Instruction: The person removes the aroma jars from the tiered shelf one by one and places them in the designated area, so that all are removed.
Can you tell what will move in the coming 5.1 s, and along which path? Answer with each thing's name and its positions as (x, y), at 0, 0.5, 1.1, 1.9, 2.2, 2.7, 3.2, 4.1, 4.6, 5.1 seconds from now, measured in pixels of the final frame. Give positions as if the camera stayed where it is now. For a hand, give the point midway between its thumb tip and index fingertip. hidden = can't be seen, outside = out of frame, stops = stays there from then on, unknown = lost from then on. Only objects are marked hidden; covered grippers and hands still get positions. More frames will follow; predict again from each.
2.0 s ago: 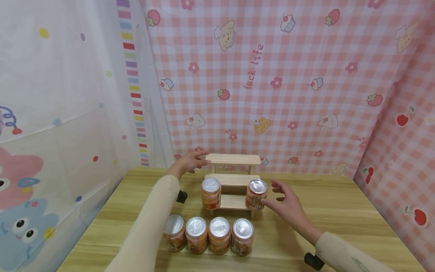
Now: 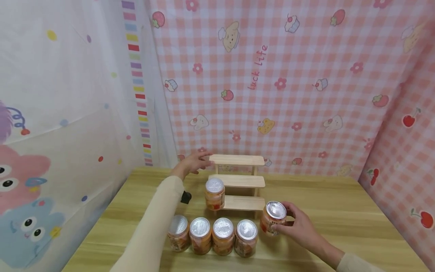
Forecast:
orange jar with shiny silver lid: (273, 218) (272, 234) (269, 238) stops
orange jar with pale silver lid: (215, 194) (215, 194) (215, 194) (215, 194) (215, 194) (215, 194) (215, 194) (215, 195) (224, 184) (249, 173)
right hand: (270, 211) (269, 225) (266, 230) (266, 193) (260, 178) (234, 175) (220, 181) (213, 190) (223, 178) (249, 166)

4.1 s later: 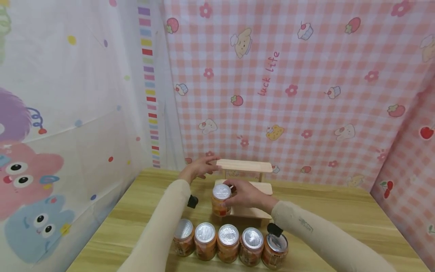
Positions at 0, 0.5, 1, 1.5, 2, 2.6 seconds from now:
orange jar with pale silver lid: (222, 200) (232, 189) (257, 179) (282, 180) (296, 195) (302, 220)
right hand: (220, 194) (230, 183) (257, 172) (280, 173) (293, 186) (299, 211)

